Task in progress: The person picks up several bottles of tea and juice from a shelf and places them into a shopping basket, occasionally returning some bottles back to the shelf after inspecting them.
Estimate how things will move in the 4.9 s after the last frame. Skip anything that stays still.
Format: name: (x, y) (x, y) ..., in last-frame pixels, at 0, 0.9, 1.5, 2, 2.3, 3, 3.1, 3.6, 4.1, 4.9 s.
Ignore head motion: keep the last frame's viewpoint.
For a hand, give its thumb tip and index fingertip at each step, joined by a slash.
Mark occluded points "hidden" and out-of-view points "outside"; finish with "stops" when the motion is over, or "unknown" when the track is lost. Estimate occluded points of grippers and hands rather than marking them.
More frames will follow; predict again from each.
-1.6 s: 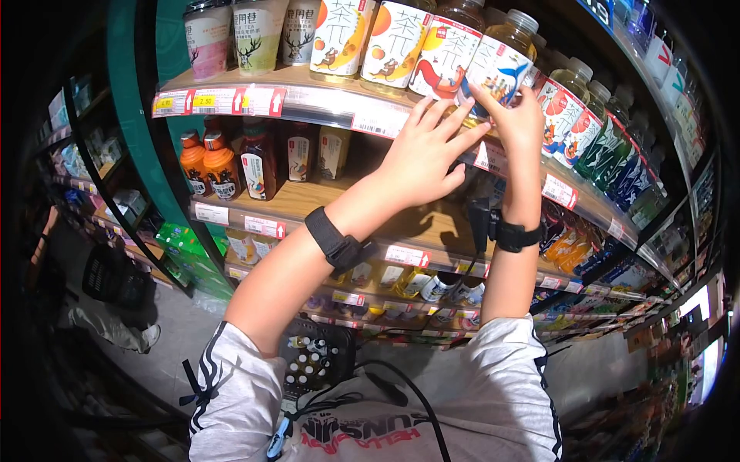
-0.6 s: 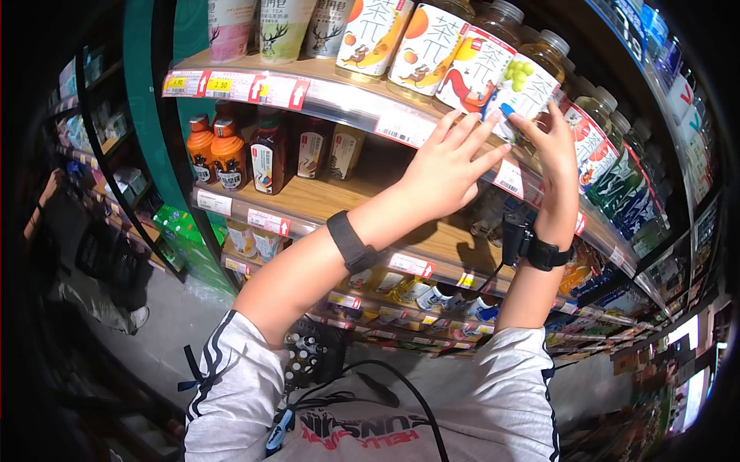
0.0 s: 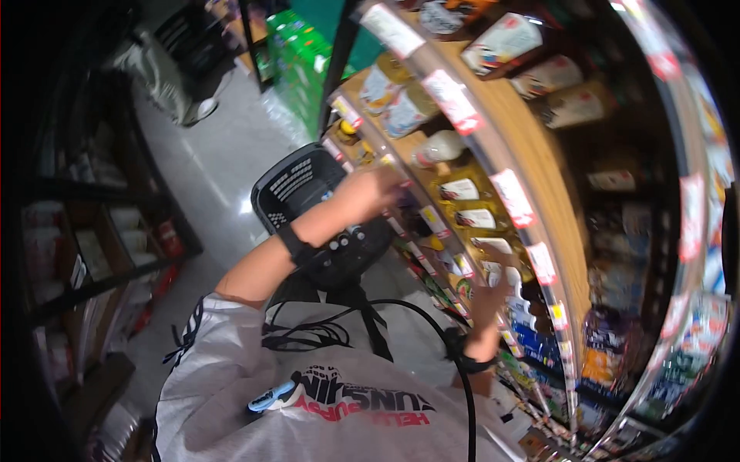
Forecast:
green grape Cha Pi tea bottle: hidden (332, 197) (329, 198) (343, 217) (378, 239) (603, 396) (643, 404) hidden hidden (718, 308)
left hand: (393, 196)/(402, 182) (321, 229)/(322, 229) (324, 217)/(322, 211) (333, 228)/(338, 206) (368, 262)/(367, 229) (573, 399)/(617, 393) (623, 406)/(660, 412) unknown
right hand: (478, 261)/(482, 246) (343, 227)/(343, 225) (331, 205)/(338, 201) (359, 220)/(362, 215) (378, 260)/(401, 235) (579, 419)/(623, 392) (619, 410)/(659, 400) unknown

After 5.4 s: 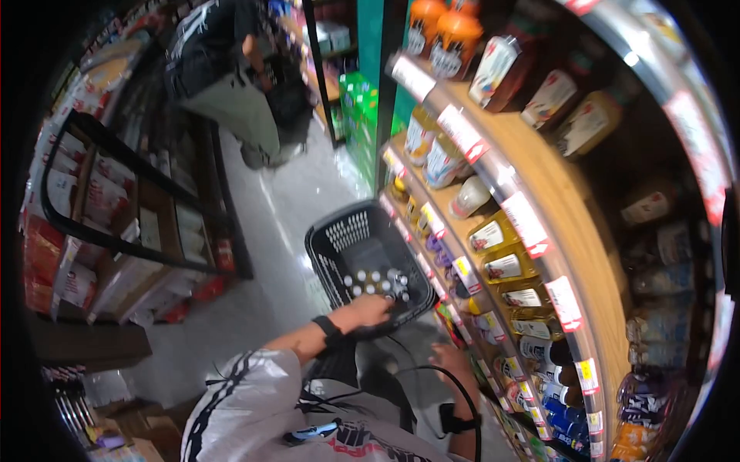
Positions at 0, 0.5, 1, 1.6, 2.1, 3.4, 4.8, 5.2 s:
pale green tea bottle with green neck band: hidden hidden (354, 277) (366, 263) (384, 278) (565, 250) (576, 130) (576, 130)
left hand: (387, 317)/(387, 309) (370, 332)/(369, 330) (355, 275)/(354, 269) (356, 269)/(365, 251) (353, 301)/(357, 263) (484, 265)/(522, 184) (408, 202)/(413, 194) (332, 290)/(331, 290)
right hand: (432, 359)/(434, 346) (370, 327)/(371, 321) (360, 279)/(365, 275) (382, 271)/(384, 271) (424, 277)/(433, 258) (518, 260)/(616, 222) (514, 216)/(538, 190) (504, 215)/(537, 197)

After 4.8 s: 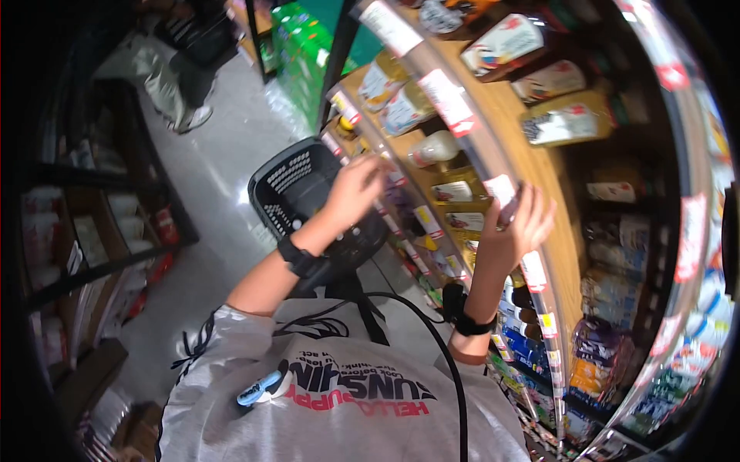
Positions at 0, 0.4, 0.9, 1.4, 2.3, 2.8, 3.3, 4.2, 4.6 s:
yellow jasmine tea bottle with green neck band: hidden hidden hidden hidden (348, 250) (449, 345) (537, 380) (617, 253) (611, 247)
left hand: (384, 177)/(389, 166) (290, 249)/(288, 248) (322, 223)/(322, 223) (315, 219)/(315, 216) (328, 273)/(319, 239) (406, 349)/(409, 321) (460, 329)/(505, 309) (584, 250)/(585, 216) (585, 244)/(577, 214)
right hand: (501, 202)/(529, 183) (482, 187)/(523, 182) (334, 228)/(335, 224) (319, 216)/(324, 210) (400, 254)/(399, 239) (459, 334)/(487, 298) (513, 364)/(541, 339) (592, 246)/(624, 237) (596, 234)/(621, 229)

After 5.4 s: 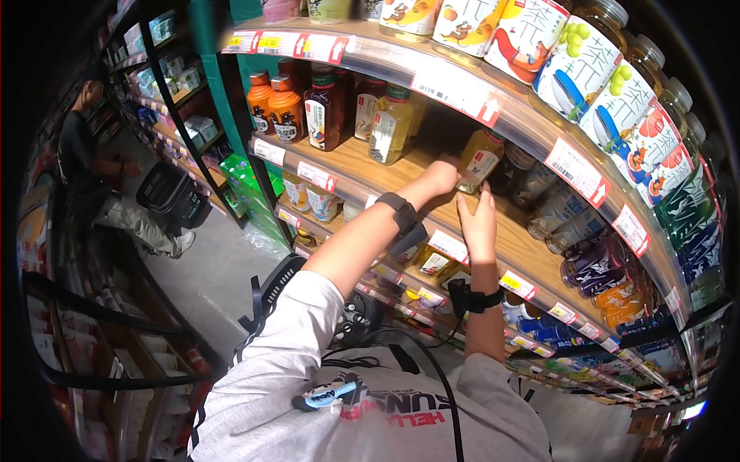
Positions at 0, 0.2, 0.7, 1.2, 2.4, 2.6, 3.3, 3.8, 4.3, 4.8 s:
left hand: (469, 177)/(461, 169) (472, 165)/(467, 152) (477, 170)/(466, 156) (457, 191)/(450, 163) (403, 194)/(403, 174) (404, 193)/(403, 174) (350, 213)/(338, 181) (347, 215)/(344, 183) (347, 209)/(346, 183) (316, 344)/(318, 341)
right hand: (460, 195)/(486, 181) (455, 202)/(474, 187) (450, 203)/(464, 191) (450, 204)/(458, 193) (458, 199)/(466, 188) (455, 203)/(462, 192) (440, 219)/(452, 198) (442, 222)/(451, 203) (444, 224)/(450, 210) (393, 252)/(391, 237)

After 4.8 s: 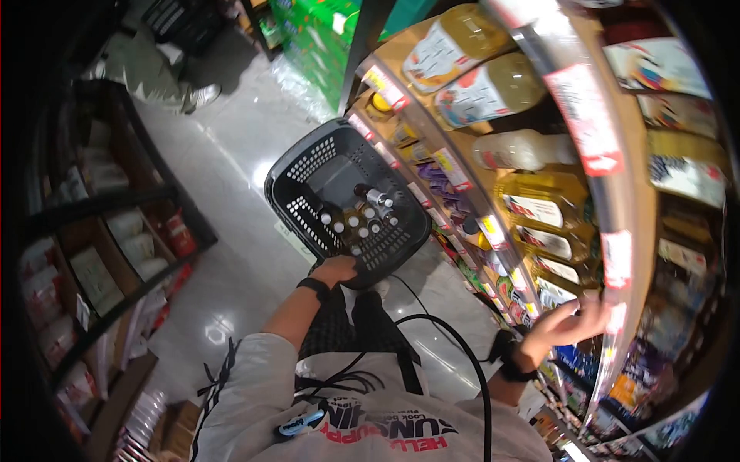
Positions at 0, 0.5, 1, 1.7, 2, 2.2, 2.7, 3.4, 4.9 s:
red tea bottle with green neck band: (325, 214) (325, 214) (325, 214) (343, 211) (390, 261) (444, 335) (502, 420) (562, 436) (701, 143)
left hand: (351, 272)/(352, 264) (344, 253)/(341, 252) (327, 220)/(320, 222) (311, 205)/(314, 208) (343, 247)/(359, 223) (403, 354)/(404, 308) (468, 461)/(501, 437) outside (662, 217)/(696, 160)
right hand: (577, 301)/(595, 292) (369, 261)/(371, 252) (333, 228)/(335, 221) (359, 222)/(362, 213) (439, 310)/(444, 286) (499, 374)/(510, 345) (549, 426)/(561, 401) outside/(604, 425) (698, 177)/(709, 175)

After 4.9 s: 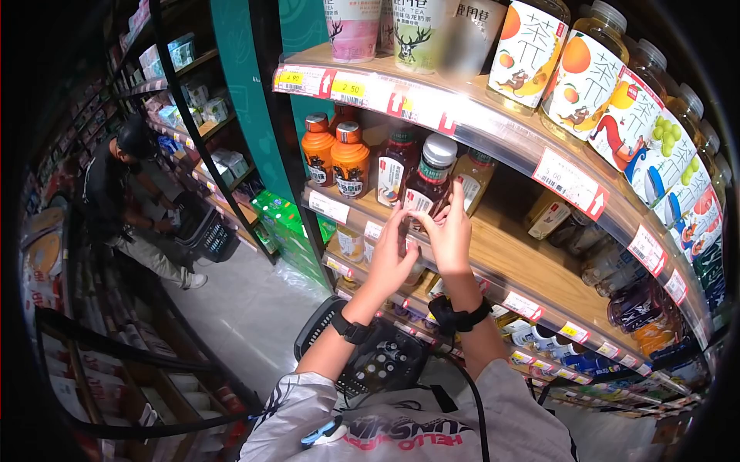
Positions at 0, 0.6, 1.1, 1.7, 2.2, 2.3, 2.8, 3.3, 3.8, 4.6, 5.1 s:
dark oolong tea bottle with white label: (380, 346) (380, 346) (380, 346) (380, 346) (380, 346) (380, 346) (380, 346) (376, 345) (376, 350) (496, 401) (549, 401)
left hand: (412, 244)/(404, 210) (419, 252)/(410, 220) (420, 251)/(415, 215) (390, 263)/(395, 249) (333, 369)/(333, 368) (340, 373)/(340, 372) (374, 367)/(375, 367) (377, 357)/(372, 352) (361, 356)/(360, 340) (478, 429)/(480, 408) (525, 446)/(537, 416)
right hand: (415, 212)/(452, 186) (421, 222)/(437, 213) (425, 217)/(430, 223) (419, 243)/(421, 235) (386, 386)/(387, 379) (376, 382)/(377, 378) (391, 354)/(392, 347) (381, 352)/(385, 346) (389, 351)/(393, 348) (513, 416)/(516, 380) (569, 424)/(587, 385)

